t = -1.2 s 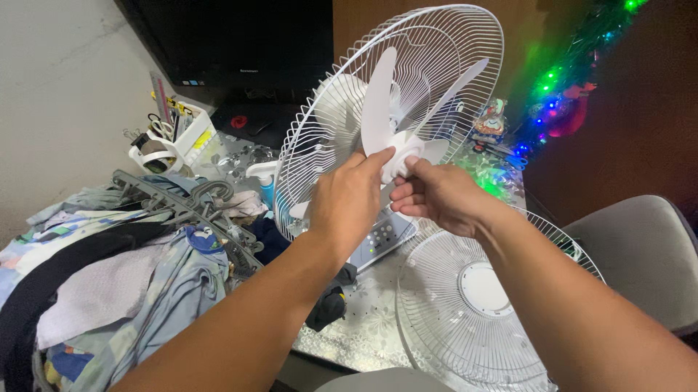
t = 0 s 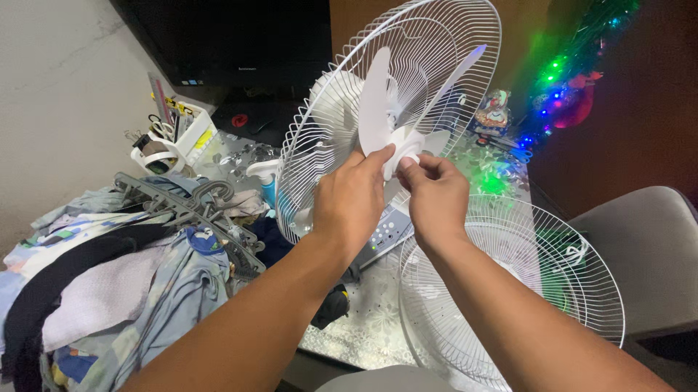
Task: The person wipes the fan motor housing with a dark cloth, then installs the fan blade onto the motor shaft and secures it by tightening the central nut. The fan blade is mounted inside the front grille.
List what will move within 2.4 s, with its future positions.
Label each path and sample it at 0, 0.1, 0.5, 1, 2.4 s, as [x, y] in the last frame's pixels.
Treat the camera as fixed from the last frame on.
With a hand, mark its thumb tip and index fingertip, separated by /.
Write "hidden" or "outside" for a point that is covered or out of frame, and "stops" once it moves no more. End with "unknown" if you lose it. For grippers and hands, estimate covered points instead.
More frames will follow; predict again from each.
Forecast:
dark gray cloth: [330, 303] [330, 303] [330, 303] [330, 303] [370, 265]
left hand: [380, 171]/[390, 150] [378, 173]/[390, 150] [378, 173]/[392, 151] [373, 187]/[389, 160] [355, 217]/[363, 207]
right hand: [406, 160]/[412, 158] [404, 162]/[412, 160] [400, 173]/[417, 157] [403, 188]/[424, 160] [391, 217]/[388, 210]

